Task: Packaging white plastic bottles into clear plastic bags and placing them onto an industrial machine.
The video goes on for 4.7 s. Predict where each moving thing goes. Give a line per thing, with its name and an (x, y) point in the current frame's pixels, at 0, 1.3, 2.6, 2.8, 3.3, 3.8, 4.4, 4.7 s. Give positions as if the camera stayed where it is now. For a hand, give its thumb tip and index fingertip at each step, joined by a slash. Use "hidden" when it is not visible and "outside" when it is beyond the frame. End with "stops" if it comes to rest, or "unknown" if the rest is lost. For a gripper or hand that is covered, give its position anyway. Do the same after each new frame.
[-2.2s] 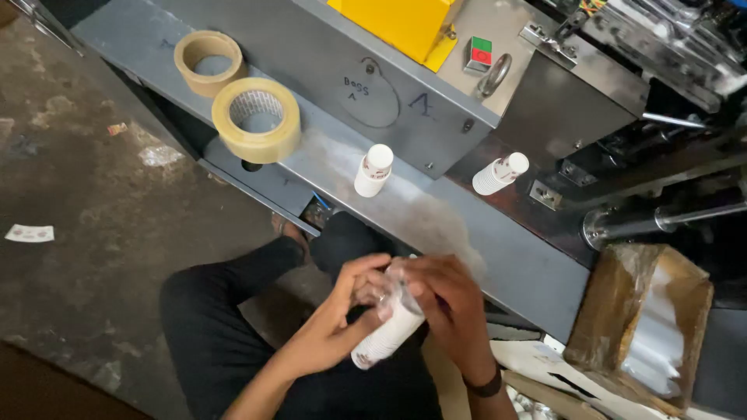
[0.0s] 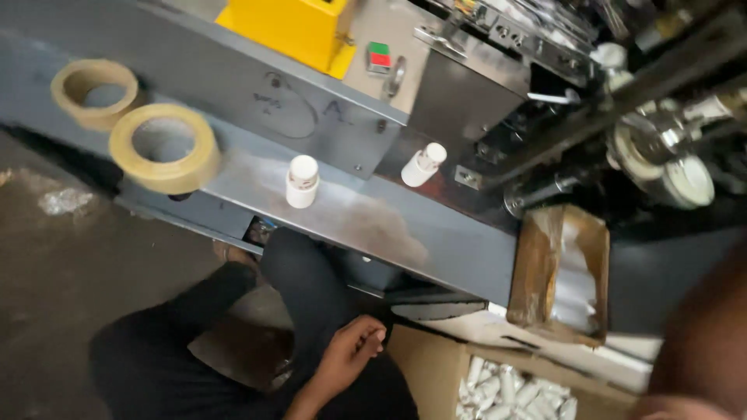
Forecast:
tall stack of white cups: (423, 165) (368, 247) (341, 195) stops
clear plastic bag: hidden hidden hidden hidden (588, 256) (612, 254) (315, 321) (328, 271)
left hand: (382, 332)/(382, 333) (324, 262)/(344, 259) (375, 320)/(367, 311) (377, 324)/(370, 321) (380, 328)/(376, 323) (383, 327)/(378, 322) (260, 302)/(269, 317) (272, 315)/(269, 313)
right hand: (636, 161)/(691, 116) (356, 269)/(366, 221) (400, 191)/(422, 163) (537, 199)/(552, 186) (594, 238)/(603, 244) (629, 254)/(630, 259) (364, 312)/(369, 305) (379, 279)/(392, 277)

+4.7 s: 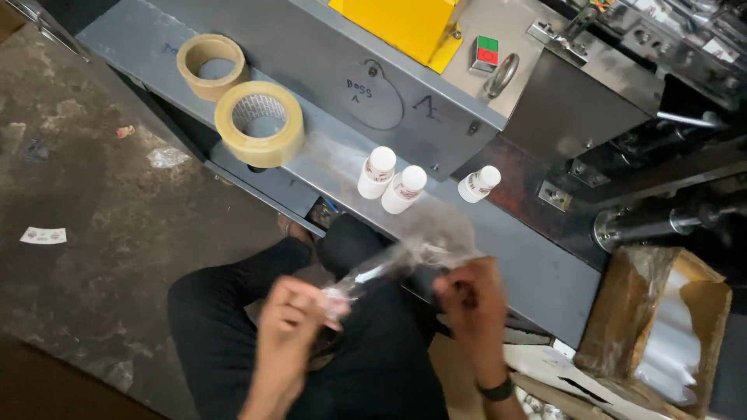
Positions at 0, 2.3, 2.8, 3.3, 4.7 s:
clear plastic bag: (379, 268) (253, 213) (267, 218) (277, 237) (378, 330)
left hand: (322, 302)/(319, 300) (278, 223)/(269, 224) (274, 213)/(278, 217) (279, 236)/(278, 237) (334, 319)/(339, 317)

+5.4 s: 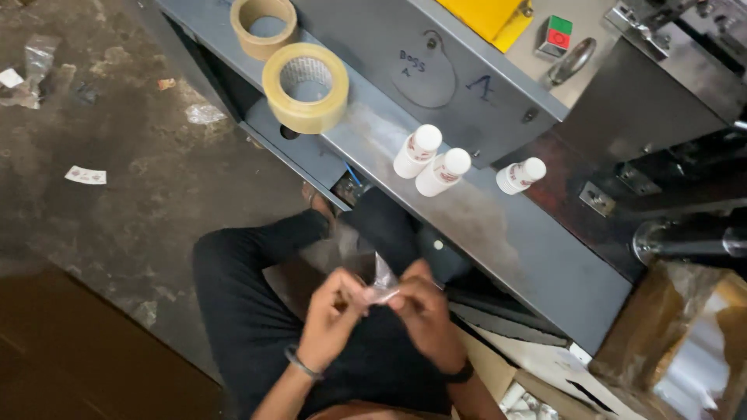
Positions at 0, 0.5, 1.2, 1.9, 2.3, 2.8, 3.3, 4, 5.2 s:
tall stack of white cups: (441, 173) (441, 173) (424, 255) (394, 307) (310, 251) hidden hidden hidden hidden
short stack of white cups: (521, 175) (521, 175) (521, 175) (521, 175) (521, 175) (521, 175) (521, 175) (521, 175) (507, 161)
tall stack of white cups: hidden hidden hidden hidden hidden hidden hidden (484, 224) (441, 186)
clear plastic bag: (383, 283) (372, 281) (414, 266) (399, 307) (325, 268) hidden hidden hidden hidden
left hand: (367, 295)/(360, 297) (374, 298)/(371, 288) (397, 278)/(391, 257) (415, 283)/(417, 257) (340, 288)/(344, 285) (456, 336)/(459, 330) (355, 276)/(357, 282) (359, 285)/(358, 295) (360, 282)/(357, 290)
right hand: (384, 306)/(381, 307) (386, 310)/(385, 304) (394, 310)/(402, 299) (419, 296)/(418, 278) outside outside outside (475, 233)/(496, 202) (463, 178)/(505, 143)

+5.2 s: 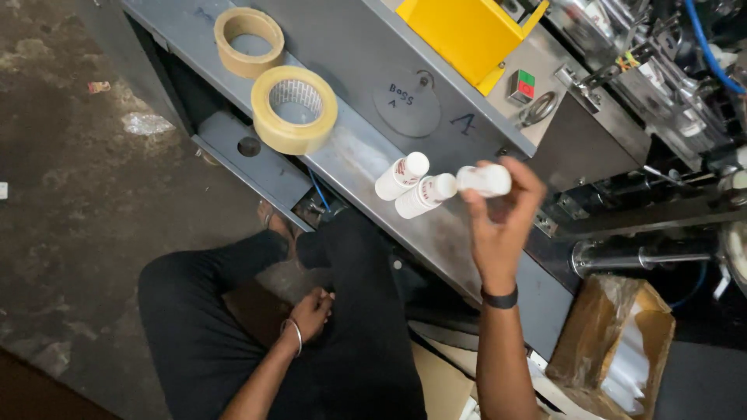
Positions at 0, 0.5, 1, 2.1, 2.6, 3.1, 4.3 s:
short stack of white cups: (483, 180) (495, 206) stops
tall stack of white cups: (425, 196) (425, 196) (425, 196) (425, 196) (425, 196) (425, 196) (417, 242)
clear plastic bag: hidden hidden hidden (667, 317) (400, 304) (387, 306) (417, 263)
left hand: (333, 296)/(329, 304) (330, 301)/(327, 306) (310, 313)/(306, 311) (320, 301)/(316, 297) (396, 292)/(394, 302) (414, 342)/(388, 344) (396, 279)/(400, 267)
right hand: (454, 192)/(490, 163) (508, 216)/(528, 201) (644, 327)/(648, 323) (690, 319)/(680, 318) (427, 300)/(430, 293) (392, 365)/(406, 343) (435, 281)/(439, 273)

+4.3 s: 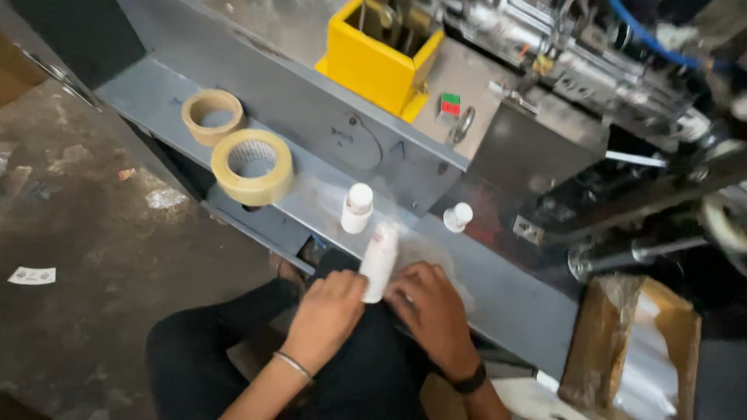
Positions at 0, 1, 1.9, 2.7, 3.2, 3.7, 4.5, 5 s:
tall stack of white cups: (378, 264) (381, 338) (389, 338) hidden hidden hidden hidden hidden
stack of white cups: hidden hidden hidden outside outside (462, 225) (376, 236) (375, 237)
clear plastic bag: (373, 283) (379, 339) (388, 341) hidden hidden hidden hidden hidden
left hand: (358, 301)/(359, 289) (364, 317)/(362, 324) (382, 350)/(385, 333) (324, 344)/(310, 346) (323, 346)/(311, 345) (316, 349)/(306, 340) (316, 352)/(304, 353) (316, 355)/(306, 354)
right hand: (390, 298)/(393, 290) (362, 352)/(389, 293) (372, 356)/(382, 299) outside (662, 203)/(709, 167) (441, 239)/(463, 214) (357, 256)/(381, 216) (361, 256)/(381, 219)

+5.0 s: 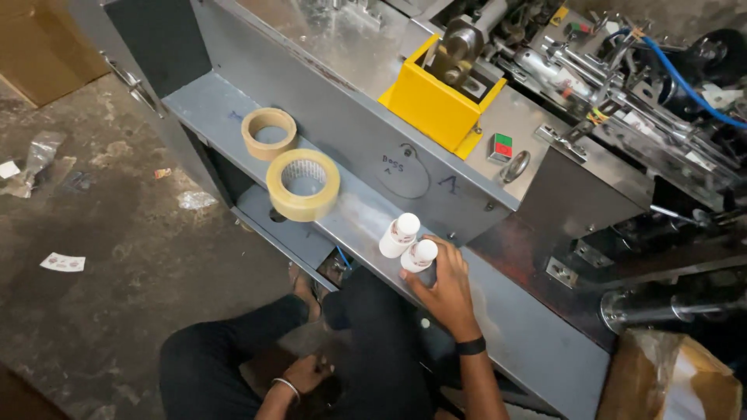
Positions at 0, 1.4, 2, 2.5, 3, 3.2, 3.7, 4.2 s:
left hand: (334, 368)/(324, 365) (338, 365)/(326, 365) (338, 366)/(327, 361) (338, 363)/(326, 360) (338, 363)/(327, 361) (337, 365)/(327, 361) (339, 364)/(328, 358) (337, 364)/(328, 349)

